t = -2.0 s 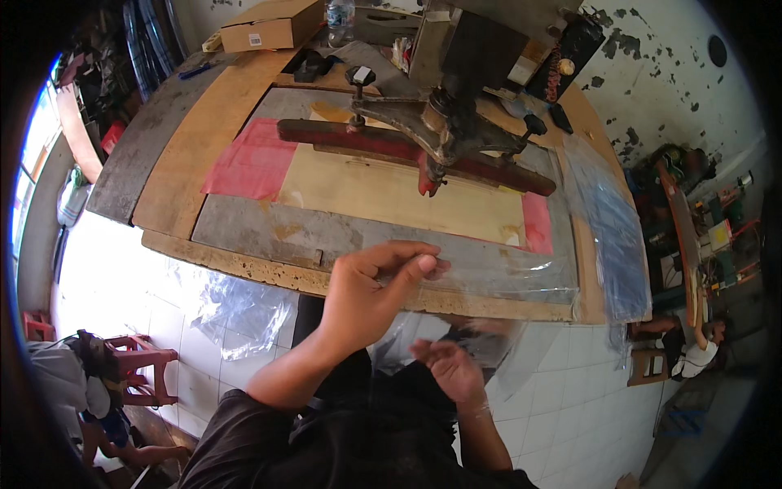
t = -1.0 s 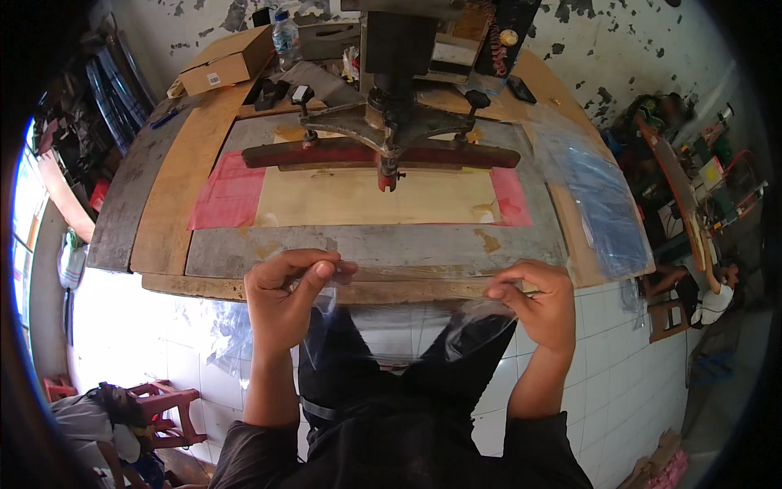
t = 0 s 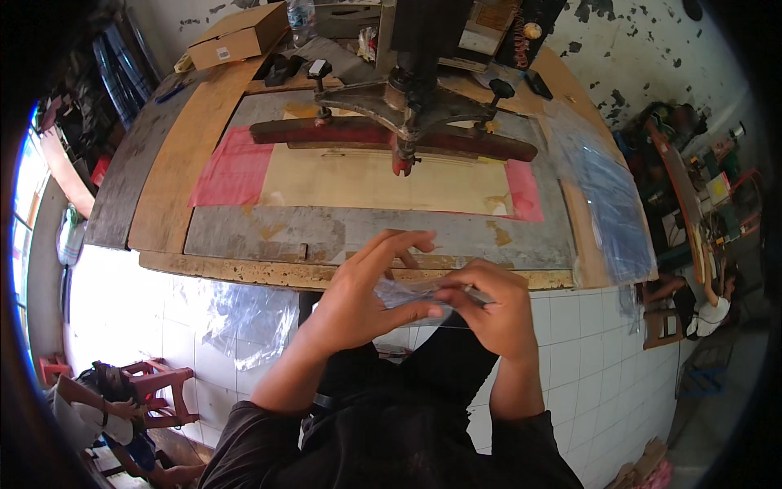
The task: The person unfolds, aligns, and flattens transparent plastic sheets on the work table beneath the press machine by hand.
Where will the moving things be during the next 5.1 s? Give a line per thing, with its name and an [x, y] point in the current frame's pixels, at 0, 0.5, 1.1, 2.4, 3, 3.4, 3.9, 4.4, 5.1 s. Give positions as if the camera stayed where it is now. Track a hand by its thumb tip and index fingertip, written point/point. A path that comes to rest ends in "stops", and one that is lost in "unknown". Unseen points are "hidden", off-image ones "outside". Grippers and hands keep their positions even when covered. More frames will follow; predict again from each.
clear plastic sheet: [418, 300] [425, 313] [426, 291] [410, 281] [393, 268] [409, 279] [411, 271] [417, 272] [420, 278]
left hand: [441, 299]/[431, 243] [416, 304]/[414, 292] [351, 295]/[347, 266] [342, 232]/[344, 239] [314, 210]/[324, 222] [330, 217]/[341, 214] [338, 222]/[339, 196] [337, 225]/[339, 207] [338, 227]/[342, 212]
right hand: [438, 299]/[444, 283] [444, 289]/[447, 269] [521, 249]/[520, 237] [512, 253]/[511, 230] [495, 264]/[497, 251] [510, 245]/[507, 243] [516, 236]/[513, 235] stops

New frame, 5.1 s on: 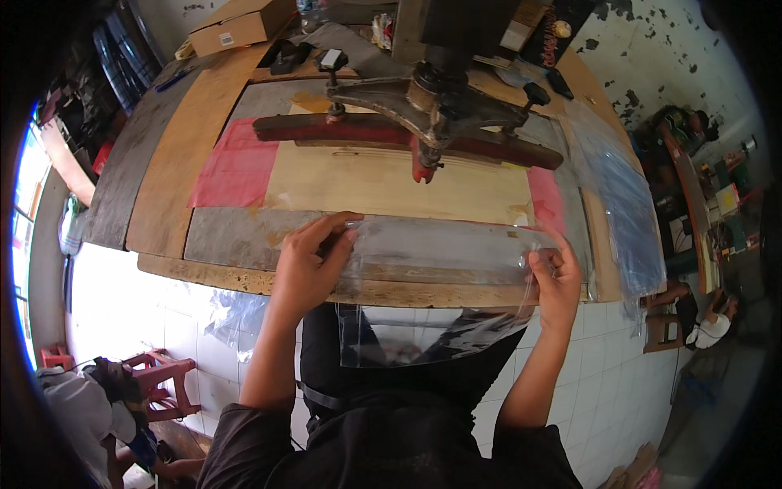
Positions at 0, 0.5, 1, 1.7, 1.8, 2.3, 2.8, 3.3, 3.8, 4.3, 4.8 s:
left hand: [351, 234]/[356, 218] [356, 242]/[360, 220] [394, 298]/[380, 253] [444, 317]/[419, 259] [438, 320]/[430, 263] [430, 321]/[425, 269] [409, 320]/[406, 267] [403, 314]/[406, 267] [404, 316]/[406, 265] [402, 310]/[400, 258] [402, 304]/[394, 250]
right hand: [533, 250]/[534, 243] [526, 259]/[534, 252] [496, 293]/[509, 265] [457, 301]/[470, 260] [449, 303]/[455, 262] [472, 302]/[479, 262] [486, 294]/[489, 257] [425, 311]/[428, 264] [506, 299]/[501, 272] [499, 293]/[514, 257] [493, 289]/[516, 253]

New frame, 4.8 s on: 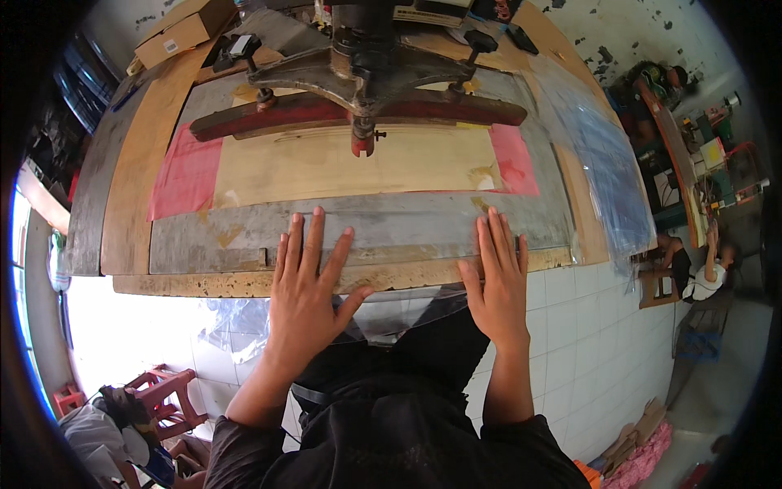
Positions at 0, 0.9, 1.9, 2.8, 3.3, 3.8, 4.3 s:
clear plastic sheet: [393, 271] [425, 278] [398, 270] [391, 263] stops
left hand: [365, 289]/[347, 233] [424, 277]/[430, 237] [372, 265]/[370, 218] [378, 270]/[373, 218] [376, 269]/[367, 218] [373, 271]/[361, 220] [373, 272]/[361, 220]
right hand: [462, 262]/[484, 220] [432, 279]/[466, 231] [450, 251]/[450, 215] [395, 259]/[391, 213] [391, 259]/[391, 213] [434, 256]/[447, 206] [430, 259]/[449, 206]

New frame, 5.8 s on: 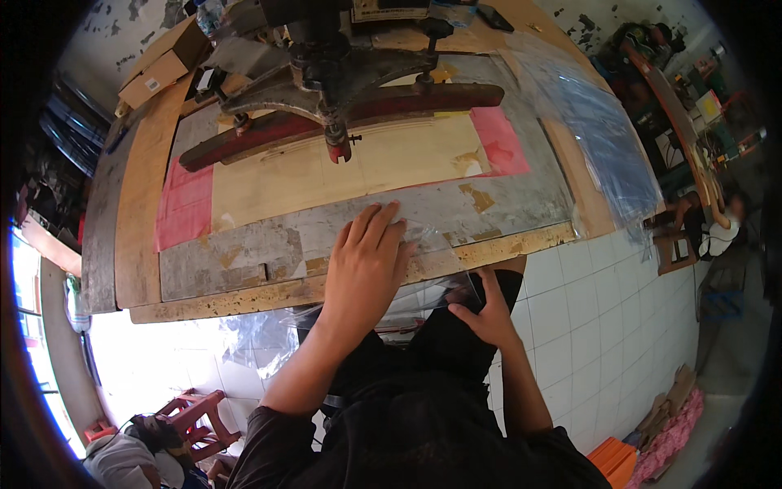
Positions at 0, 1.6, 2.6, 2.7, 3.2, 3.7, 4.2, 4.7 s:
clear plastic sheet: [409, 271] [398, 260] [405, 256] [407, 257] [408, 256] [402, 252] [398, 255] [400, 258]
right hand: [457, 295]/[477, 272] [463, 225]/[469, 198] [458, 251]/[457, 212] [459, 250]/[458, 210] [458, 249]/[459, 209] [463, 240]/[467, 205] stops

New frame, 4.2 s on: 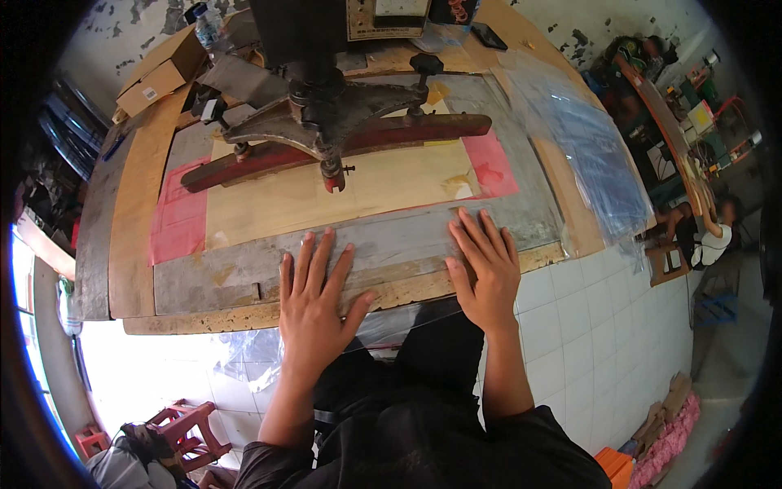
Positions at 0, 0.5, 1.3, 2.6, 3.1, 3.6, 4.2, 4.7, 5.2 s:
clear plastic sheet: [389, 276] [391, 280] [390, 282] [385, 292] [393, 293] [393, 293] [381, 286] [382, 289] [387, 291]
left hand: [367, 294]/[346, 250] [369, 291]/[348, 247] [369, 282]/[346, 239] [356, 318]/[342, 273] [343, 314]/[341, 275] [343, 307]/[336, 273] [312, 286]/[296, 255] [301, 289]/[291, 264] [285, 280]/[282, 261]
right hand: [451, 258]/[455, 225] [451, 256]/[455, 224] [449, 247]/[454, 215] [410, 304]/[414, 258] [448, 296]/[441, 266] [484, 261]/[479, 255] [470, 232]/[479, 220] [484, 240]/[495, 233] [493, 239]/[501, 229]

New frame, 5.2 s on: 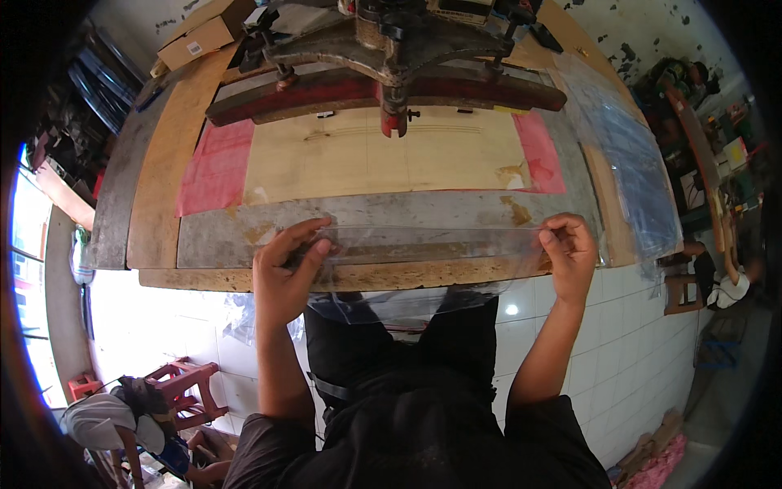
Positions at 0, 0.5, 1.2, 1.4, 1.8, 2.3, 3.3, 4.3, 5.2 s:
clear plastic sheet: [430, 269] [418, 265] [435, 261] [437, 256] [428, 253] [429, 251] [422, 256] [459, 236] [468, 203]
left hand: [325, 243]/[325, 224] [316, 238]/[316, 218] [323, 251]/[321, 224] [317, 243]/[316, 223] [297, 233]/[299, 220] [291, 232]/[293, 219] [305, 230]/[308, 232] [413, 327]/[410, 280] [428, 314]/[423, 259]
right hand: [540, 234]/[548, 224] [525, 244]/[536, 205] [556, 219]/[568, 194] [555, 223]/[568, 197] [547, 231]/[558, 202] [547, 231]/[557, 202] [544, 226]/[549, 201] [567, 194]/[572, 184] [488, 291]/[500, 249]

